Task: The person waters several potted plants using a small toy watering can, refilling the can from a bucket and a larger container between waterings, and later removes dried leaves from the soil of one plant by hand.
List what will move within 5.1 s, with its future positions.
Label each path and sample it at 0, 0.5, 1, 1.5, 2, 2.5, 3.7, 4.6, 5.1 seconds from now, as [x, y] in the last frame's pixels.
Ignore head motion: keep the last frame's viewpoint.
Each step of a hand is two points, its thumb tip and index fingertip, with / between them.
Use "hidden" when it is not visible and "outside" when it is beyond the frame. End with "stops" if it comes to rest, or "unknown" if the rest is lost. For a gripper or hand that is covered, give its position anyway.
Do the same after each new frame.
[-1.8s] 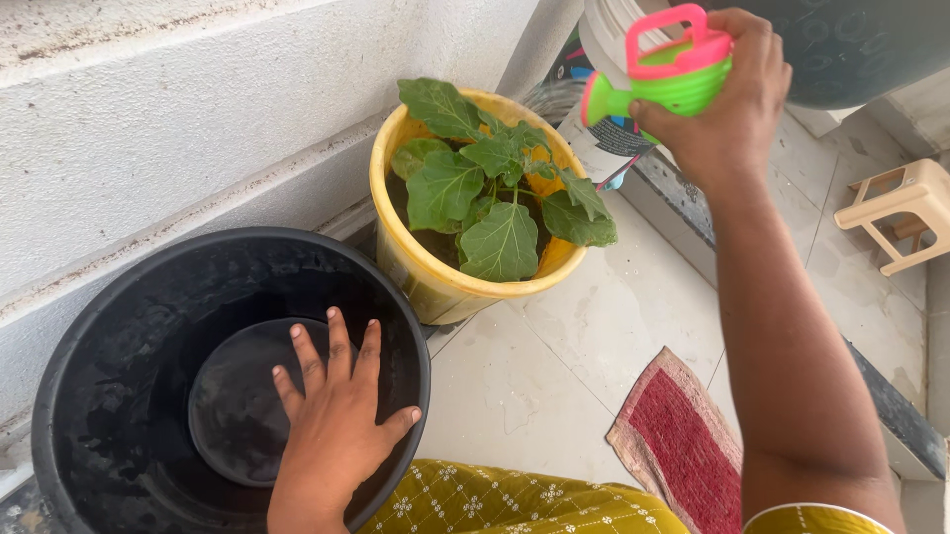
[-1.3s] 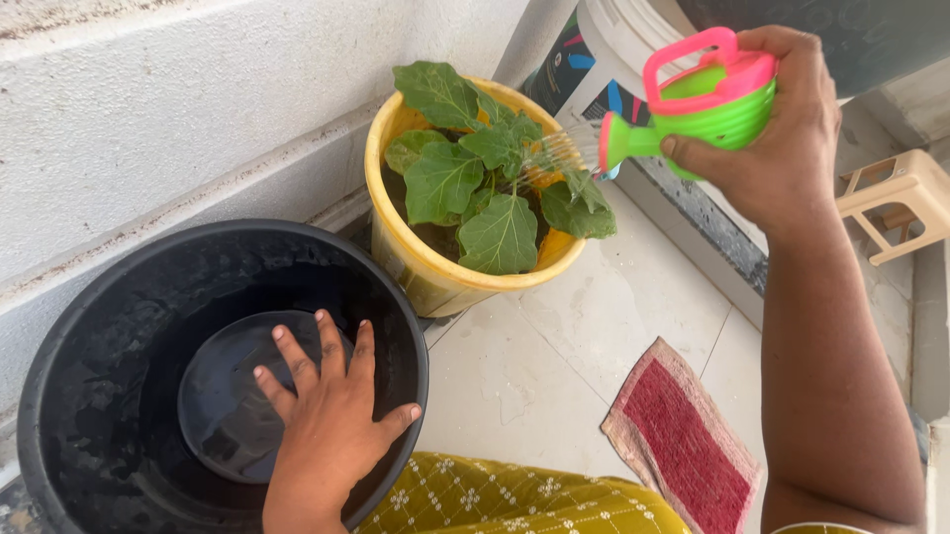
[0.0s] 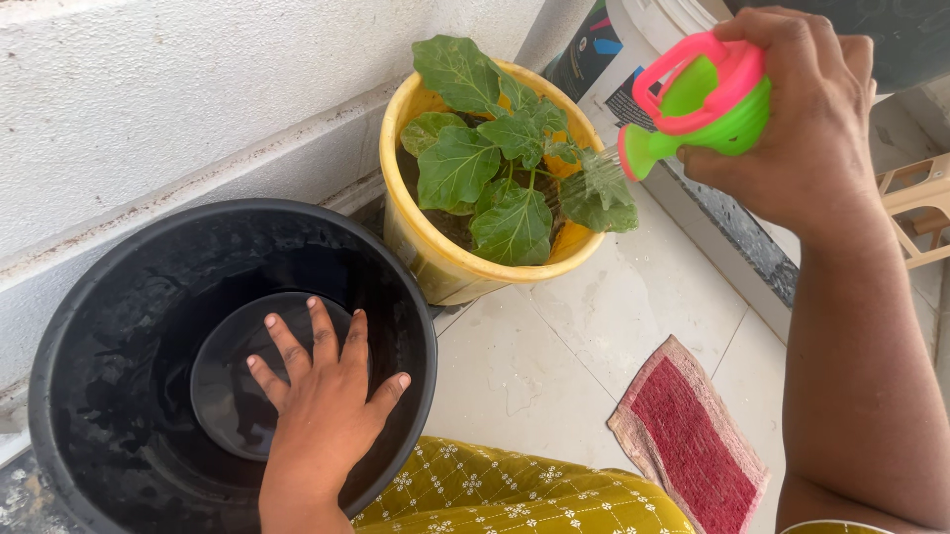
green and pink toy watering can: [712, 101] [633, 72] [637, 87] [312, 297] [335, 369] [346, 374] [317, 301] [662, 210] [672, 204]
black plastic bucket: [235, 371] [235, 371] [235, 371] [235, 371] [275, 380] [278, 387] [250, 368] stops
left hand: [405, 374]/[360, 315] [341, 333]/[255, 290] [201, 354]/[129, 317] [115, 412]/[3, 399] [128, 438]/[72, 374] [126, 452]/[73, 394] [140, 398]/[76, 357] [131, 396]/[85, 374] [463, 392]/[435, 304]
right hand: [697, 153]/[737, 52] [659, 142]/[626, 90] [628, 150]/[657, 65] [318, 329]/[305, 221] [337, 386]/[329, 320] [337, 381]/[327, 324] [318, 362]/[336, 253] [617, 229]/[717, 191] [627, 219]/[728, 177]

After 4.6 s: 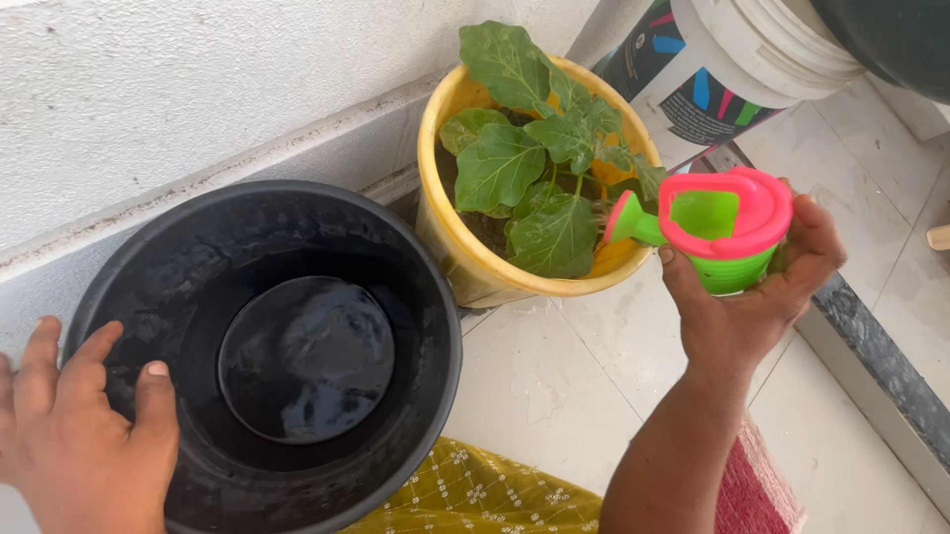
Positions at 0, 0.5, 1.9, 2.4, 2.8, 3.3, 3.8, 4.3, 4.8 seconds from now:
green and pink toy watering can: [721, 230] [734, 223] [699, 202] [681, 201] [687, 194] [689, 160] [667, 152] [579, 230] [332, 391]
black plastic bucket: [264, 357] [264, 357] [264, 357] [264, 357] [264, 357] [264, 357] [264, 357] [283, 363] [283, 389]
left hand: [152, 380]/[109, 354] [483, 409]/[461, 312] [472, 397]/[458, 313] [475, 396]/[458, 313] [475, 396]/[458, 313] [465, 398]/[440, 314] [193, 373]/[76, 334] [116, 386]/[79, 362] [140, 406]/[117, 385]
right hand: [666, 246]/[791, 214] [679, 236]/[806, 198] [647, 225]/[750, 188] [641, 225]/[711, 196] [655, 220]/[686, 200] [664, 188]/[649, 180] [639, 193]/[619, 179] [566, 281]/[649, 246] [322, 395]/[319, 322]

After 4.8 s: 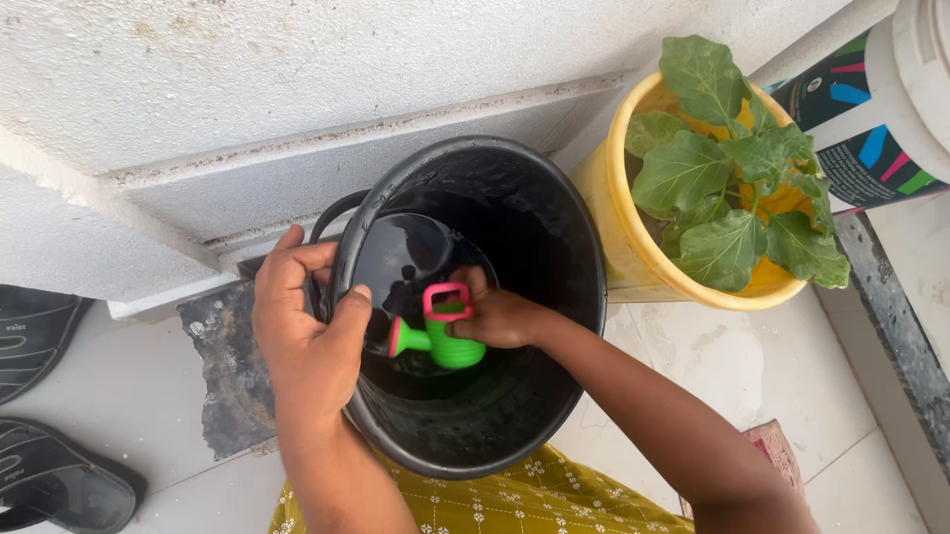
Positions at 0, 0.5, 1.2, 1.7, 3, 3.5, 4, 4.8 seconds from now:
green and pink toy watering can: [450, 331] [453, 316] [547, 285] [620, 302] [576, 338] [561, 353] [560, 296] [560, 296]
black plastic bucket: [463, 307] [463, 303] [454, 301] [465, 304] [468, 313] [477, 316] [449, 301] [454, 360]
left hand: [356, 285]/[346, 263] [360, 286]/[340, 264] [351, 281]/[328, 276] [363, 282]/[334, 286] [366, 288]/[346, 286] [366, 305]/[351, 293] [333, 302]/[318, 284] [250, 367]/[234, 371]
right hand: [444, 331]/[451, 267] [440, 324]/[455, 282] [464, 344]/[492, 265] [495, 353]/[537, 269] [468, 365]/[502, 276] [487, 355]/[502, 288] [550, 327]/[571, 271] [639, 396]/[653, 332]

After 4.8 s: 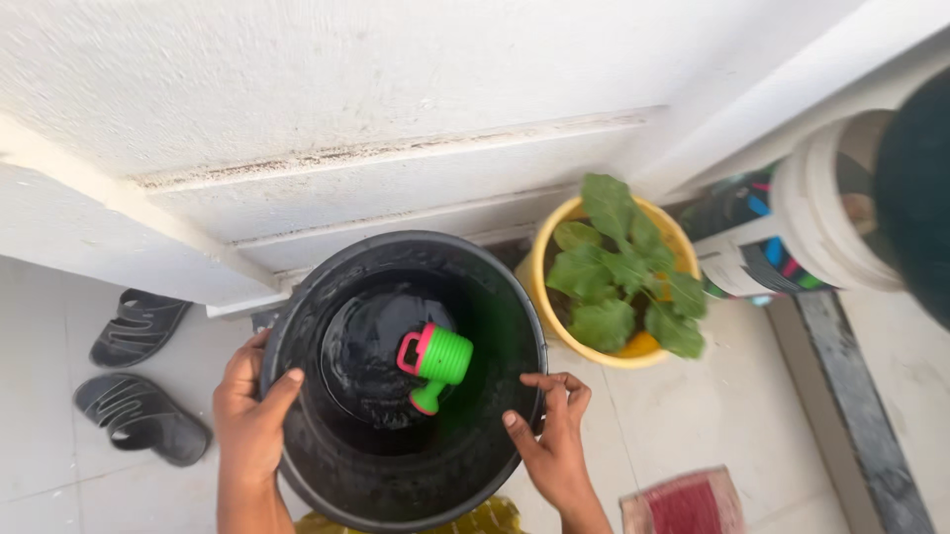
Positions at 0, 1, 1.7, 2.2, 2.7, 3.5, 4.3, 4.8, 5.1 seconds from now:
green and pink toy watering can: [441, 356] [441, 356] outside outside [160, 460] [754, 348] [741, 247] [766, 203] [791, 187]
black plastic bucket: [402, 380] hidden hidden hidden hidden hidden outside outside outside

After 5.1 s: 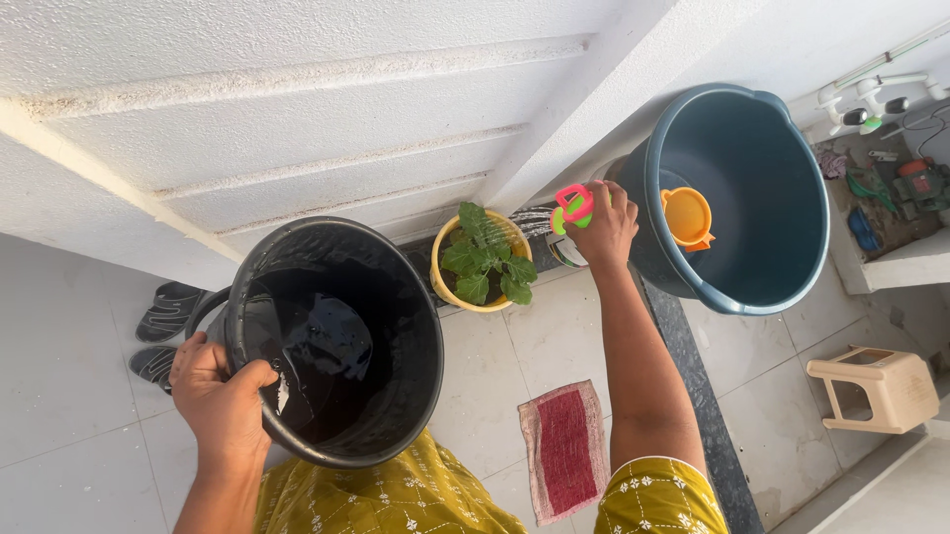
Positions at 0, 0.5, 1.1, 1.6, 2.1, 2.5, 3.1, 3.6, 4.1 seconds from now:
green and pink toy watering can: [574, 208] [588, 202] [567, 190] [566, 215] [431, 329] [338, 396] [339, 407] [356, 368] [364, 342]
black plastic bucket: [334, 343] [324, 341] [317, 346] [316, 365] [323, 395] [318, 458] [324, 490] [350, 471] [311, 402]
left hand: [269, 364]/[236, 385] [258, 366]/[227, 385] [250, 369]/[221, 392] [242, 393]/[206, 418] [248, 429]/[207, 449] [241, 482]/[200, 506] [265, 505]/[222, 533] [283, 490]/[240, 513] [231, 406]/[192, 425]
right hand: [568, 228]/[587, 187] [582, 225]/[600, 179] [565, 215]/[556, 183] [565, 230]/[573, 196] [439, 343]/[452, 293] [344, 385]/[342, 343] [321, 425]/[354, 359] [358, 398]/[378, 339] [355, 374]/[384, 327]

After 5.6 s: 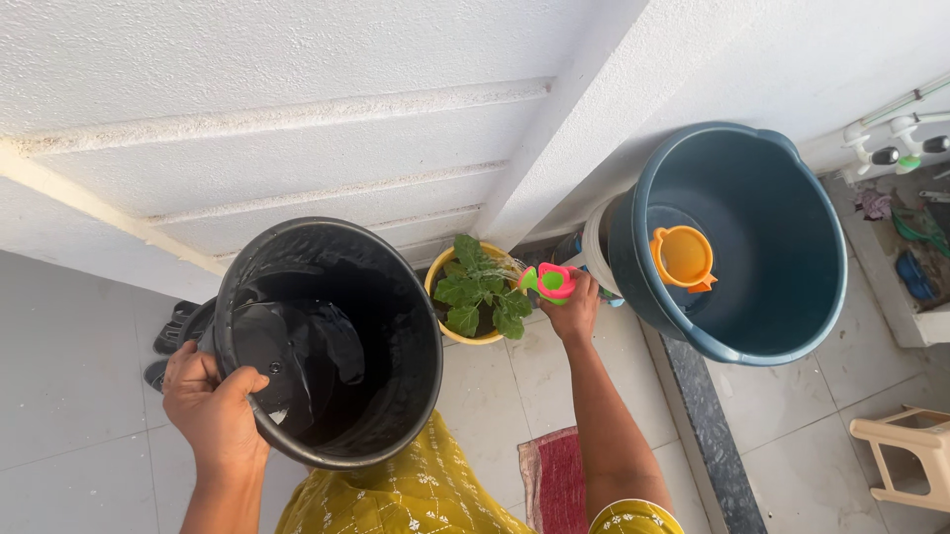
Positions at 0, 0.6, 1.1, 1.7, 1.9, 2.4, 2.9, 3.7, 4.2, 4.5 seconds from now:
green and pink toy watering can: [552, 282] [549, 291] [576, 298] [581, 273] [577, 265] [571, 252] [555, 239] [495, 294] [348, 365] [315, 379]
black plastic bucket: [325, 343] [352, 345] [352, 346] [352, 354] [344, 357] [335, 362] [341, 365] [345, 367] [323, 392] [302, 398]
left hand: [259, 373]/[224, 394] [289, 370]/[259, 389] [292, 371]/[261, 390] [292, 374]/[258, 396] [283, 383]/[248, 402] [275, 389]/[239, 413] [282, 389]/[249, 413] [280, 396]/[248, 415] [260, 414]/[220, 429] [239, 418]/[200, 432]
right hand: [540, 301]/[571, 270] [542, 313]/[561, 275] [574, 324]/[589, 279] [584, 299]/[592, 255] [583, 290]/[586, 246] [580, 271]/[574, 235] [569, 260]/[541, 240] [505, 306]/[532, 268] [352, 353]/[363, 316] [331, 362]/[336, 336]

